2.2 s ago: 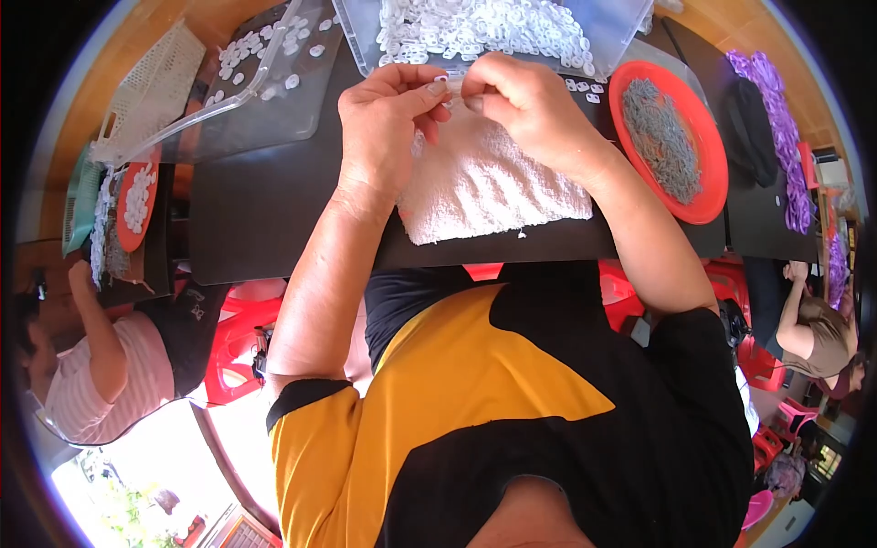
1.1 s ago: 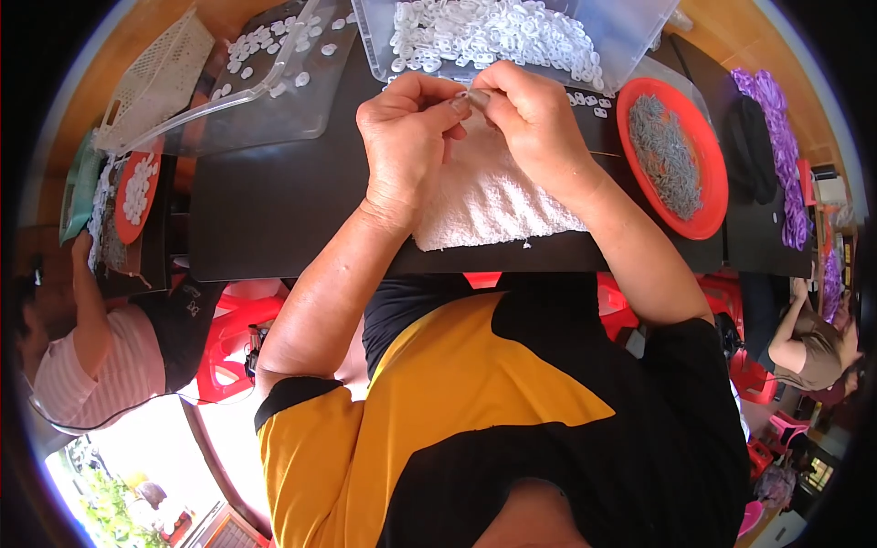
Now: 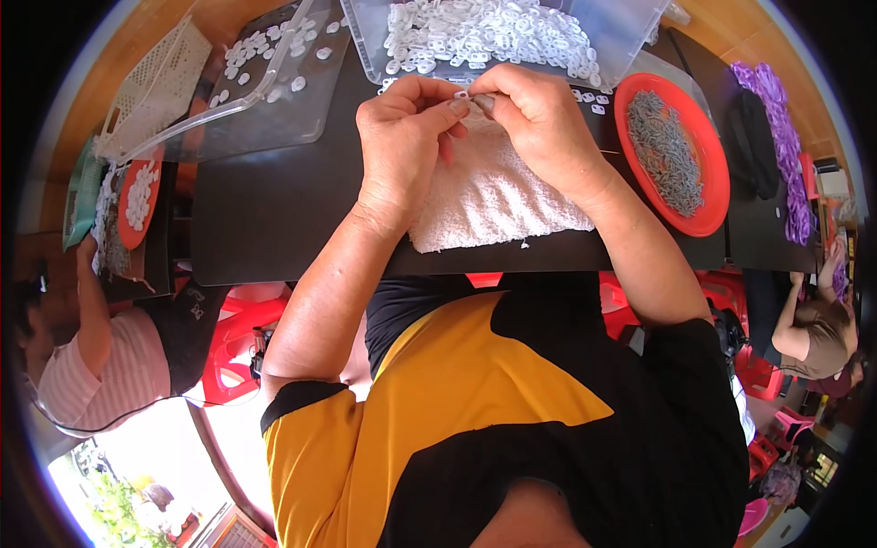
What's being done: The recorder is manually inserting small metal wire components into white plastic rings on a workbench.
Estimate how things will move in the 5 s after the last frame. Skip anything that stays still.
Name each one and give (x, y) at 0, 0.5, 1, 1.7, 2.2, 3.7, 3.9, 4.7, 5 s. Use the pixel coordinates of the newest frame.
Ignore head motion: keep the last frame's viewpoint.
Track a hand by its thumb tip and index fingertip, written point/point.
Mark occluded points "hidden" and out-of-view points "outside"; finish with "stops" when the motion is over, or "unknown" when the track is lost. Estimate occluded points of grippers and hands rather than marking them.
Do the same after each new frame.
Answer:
white plastic ring: (462, 96) (463, 107) (468, 95) (477, 115) (481, 114) (481, 107) (484, 109) (479, 93) (507, 79)
left hand: (462, 102)/(462, 96) (462, 111)/(462, 105) (464, 100)/(461, 97) (474, 117)/(470, 123) (475, 117)/(471, 124) (479, 109)/(478, 115) (483, 109)/(481, 116) (473, 93)/(470, 97) (503, 80)/(497, 82)
right hand: (494, 100)/(478, 93) (489, 111)/(477, 104) (496, 101)/(486, 95) (507, 120)/(495, 113) (503, 122)/(490, 112) (545, 128)/(548, 120) (534, 132)/(540, 125) (535, 82)/(519, 79) (549, 68)/(533, 63)

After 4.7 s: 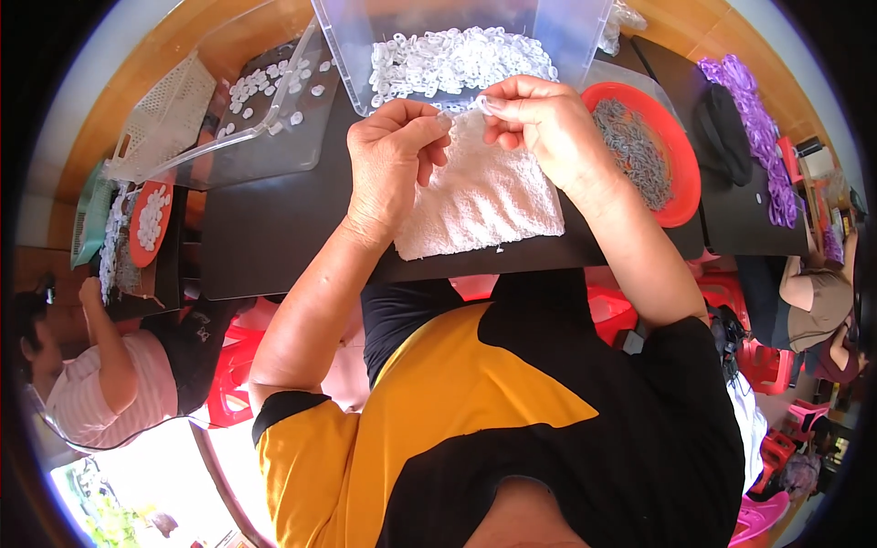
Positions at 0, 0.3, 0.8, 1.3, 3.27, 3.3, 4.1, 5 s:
white plastic ring: (447, 118) (469, 103) (475, 101) (471, 106) (486, 131) (486, 132) (485, 132) (477, 116)
white plastic ring: (482, 104) (490, 91) (488, 94) (478, 101) (486, 129) (486, 129) (485, 129) (477, 114)
left hand: (441, 118)/(440, 122) (466, 104)/(462, 107) (471, 102)/(469, 107) (469, 108)/(467, 112) (503, 144)/(493, 123) (502, 145)/(494, 124) (506, 150)/(489, 123) (491, 126)/(479, 109)
right hand: (495, 103)/(482, 103) (506, 89)/(492, 86) (503, 93)/(493, 89) (490, 101)/(485, 101) (496, 117)/(496, 140) (496, 119)/(496, 140) (496, 118)/(496, 141) (494, 108)/(493, 131)

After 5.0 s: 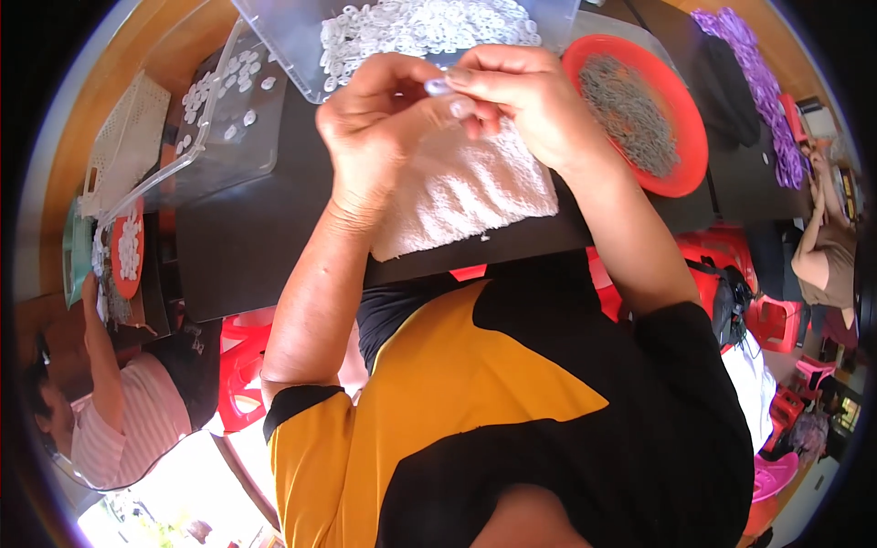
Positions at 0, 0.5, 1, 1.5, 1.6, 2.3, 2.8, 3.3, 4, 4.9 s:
red plastic plate: (636, 115) (625, 109) (630, 109) (624, 123) (605, 113) (516, 73) (542, 57) (551, 62) (566, 65) (656, 106)
white plastic ring: (437, 88) (132, 107) hidden hidden hidden hidden hidden hidden hidden hidden
white plastic ring: (437, 85) (132, 105) hidden hidden hidden hidden hidden hidden hidden hidden
left hand: (455, 97)/(438, 78) (129, 108)/(124, 99) (393, 116)/(387, 104) (423, 113)/(415, 95) (427, 108)/(411, 91) (383, 75)/(381, 62) (383, 75)/(379, 63) (394, 78)/(389, 66) (408, 82)/(389, 68) (424, 103)/(419, 81)
right hand: (456, 75)/(459, 102) (651, 81)/(662, 67) (682, 112)/(683, 108) (704, 120)/(701, 97) (691, 101)/(687, 78) (613, 19)/outside (624, 14)/outside (636, 23)/(634, 5) (654, 34)/(652, 16) (717, 121)/(720, 114)

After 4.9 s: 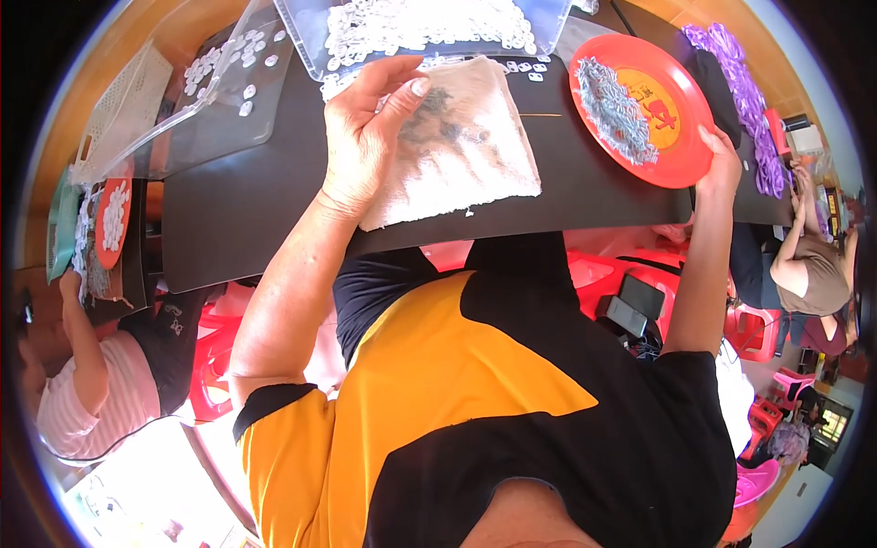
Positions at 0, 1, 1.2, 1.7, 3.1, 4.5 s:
red plastic plate: (641, 111) (627, 99) stops
left hand: (423, 83)/(419, 65) (407, 93)/(405, 74) (415, 98)/(418, 81) (476, 165)/(481, 173) (387, 48)/(377, 46) (435, 69)/(430, 66)
right hand: (700, 126)/(703, 120) (517, 163)/(519, 157) (562, 128)/(569, 125) (503, 172)/(514, 165) (461, 81)/(460, 77) (450, 47)/(445, 48)

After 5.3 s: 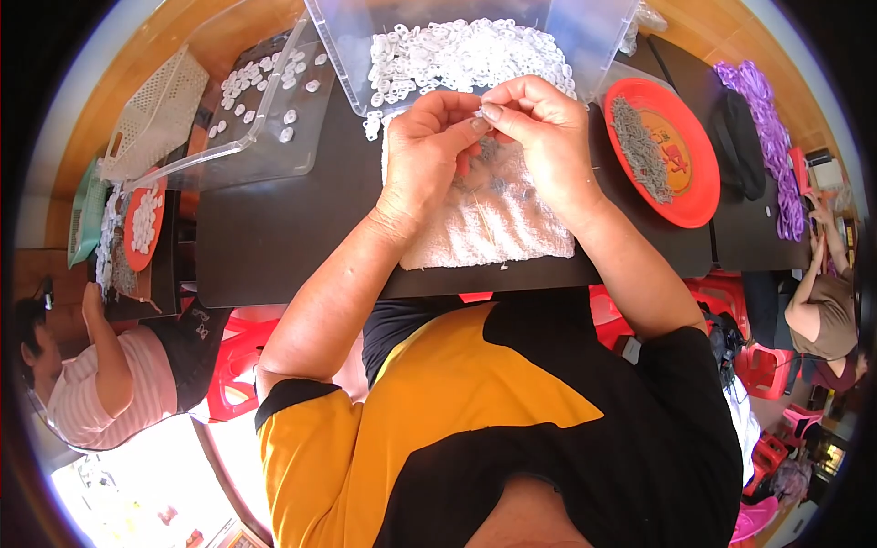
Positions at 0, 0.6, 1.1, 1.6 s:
left hand: (485, 118)/(482, 113) (479, 114)/(480, 115) (481, 122)/(478, 118) (465, 109)/(466, 102)

